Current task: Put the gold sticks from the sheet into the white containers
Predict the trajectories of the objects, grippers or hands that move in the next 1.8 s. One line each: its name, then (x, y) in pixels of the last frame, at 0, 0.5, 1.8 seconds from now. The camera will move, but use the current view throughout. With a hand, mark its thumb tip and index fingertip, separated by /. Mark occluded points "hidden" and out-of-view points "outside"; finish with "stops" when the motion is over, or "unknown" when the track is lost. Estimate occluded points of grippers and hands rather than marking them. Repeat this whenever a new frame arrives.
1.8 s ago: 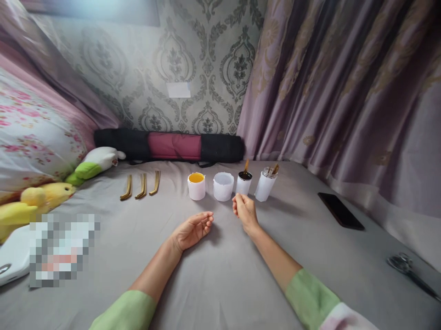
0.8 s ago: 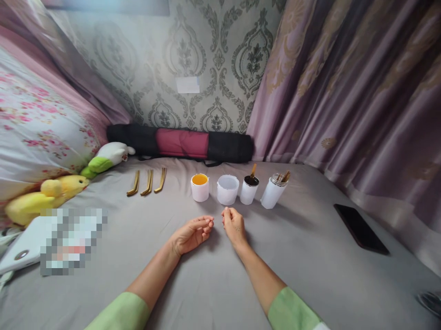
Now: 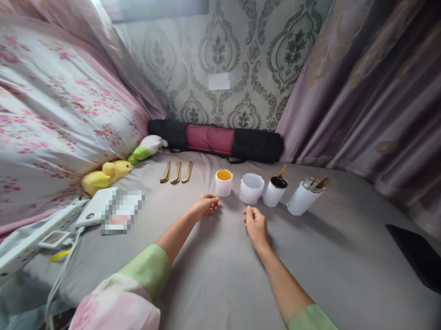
left hand: (222, 200)/(220, 200) (205, 190)/(204, 189) (187, 179)/(188, 179)

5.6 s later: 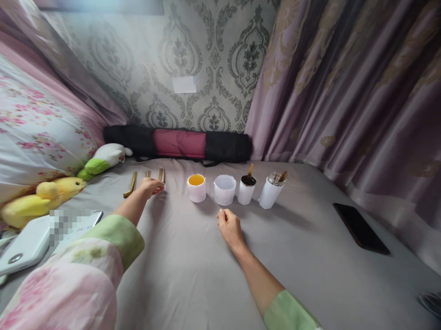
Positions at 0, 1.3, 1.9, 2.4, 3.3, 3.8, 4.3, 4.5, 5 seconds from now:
gold stick with a bent end: hidden (170, 185) (171, 188) (172, 190) (185, 190) (195, 186) (206, 190) (211, 190) (218, 195)

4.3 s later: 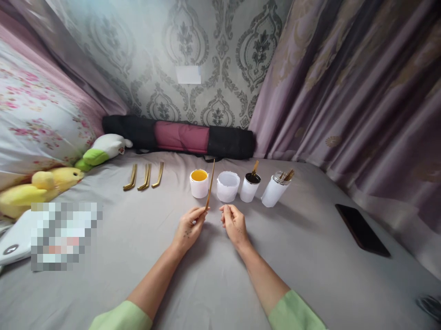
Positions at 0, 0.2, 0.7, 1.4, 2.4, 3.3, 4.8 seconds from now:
gold stick with a bent end: (210, 186) (215, 187) (222, 192) (227, 203) (229, 202) (234, 201) (234, 201)
left hand: (206, 215)/(212, 209) (207, 216)/(214, 211) (207, 218)/(214, 213) (205, 220)/(215, 214) (207, 220)/(214, 216) (213, 226)/(218, 218) (217, 231)/(222, 224)

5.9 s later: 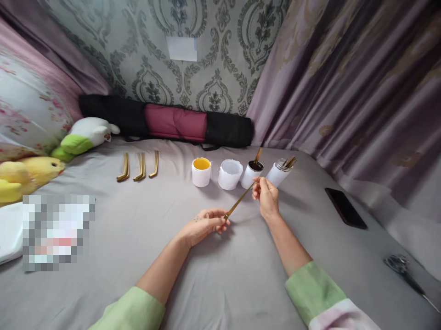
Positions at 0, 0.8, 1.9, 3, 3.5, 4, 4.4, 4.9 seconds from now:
gold stick with a bent end: (243, 197) (244, 195) (245, 196) (286, 156) (281, 151) (269, 152) (260, 153) (257, 157)
left hand: (227, 221)/(229, 214) (227, 221)/(230, 214) (225, 218)/(228, 213) (217, 208)/(220, 205) stops
right hand: (262, 178)/(255, 180) (265, 172)/(258, 178) (267, 173)/(263, 178) (323, 132)/(315, 140) (312, 128)/(304, 132) (284, 133)/(281, 137) (268, 140)/(265, 144) (260, 146)/(257, 149)

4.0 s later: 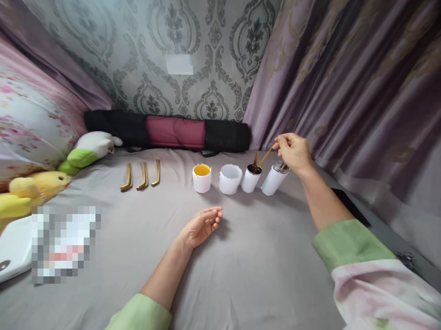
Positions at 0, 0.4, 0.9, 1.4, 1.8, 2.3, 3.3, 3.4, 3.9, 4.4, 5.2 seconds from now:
gold stick with a bent end: (265, 156) (258, 157) (255, 161) (255, 162) (255, 161) (255, 162) (256, 158) stops
right hand: (278, 137)/(276, 141) (264, 144)/(261, 148) (257, 150)/(254, 154) (255, 153)/(253, 156) (255, 152)/(253, 155) (255, 152)/(252, 152) (258, 149)/(254, 149) (258, 148)/(255, 148) (261, 148)/(258, 148) (266, 150)/(262, 152) (276, 163)/(269, 170)

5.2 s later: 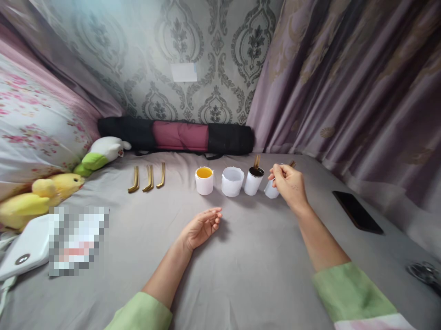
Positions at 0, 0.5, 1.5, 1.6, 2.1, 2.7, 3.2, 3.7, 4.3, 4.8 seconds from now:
left hand: (217, 213)/(220, 210) (217, 213)/(220, 209) (186, 191)/(185, 190) (179, 188)/(178, 187) (162, 185)/(163, 183) (161, 184)/(161, 181) (162, 185)/(164, 182) (163, 185)/(162, 180) (164, 185)/(165, 185) (166, 185)/(165, 185)
right hand: (276, 165)/(270, 173) (255, 185)/(251, 194) (228, 207)/(229, 215) stops

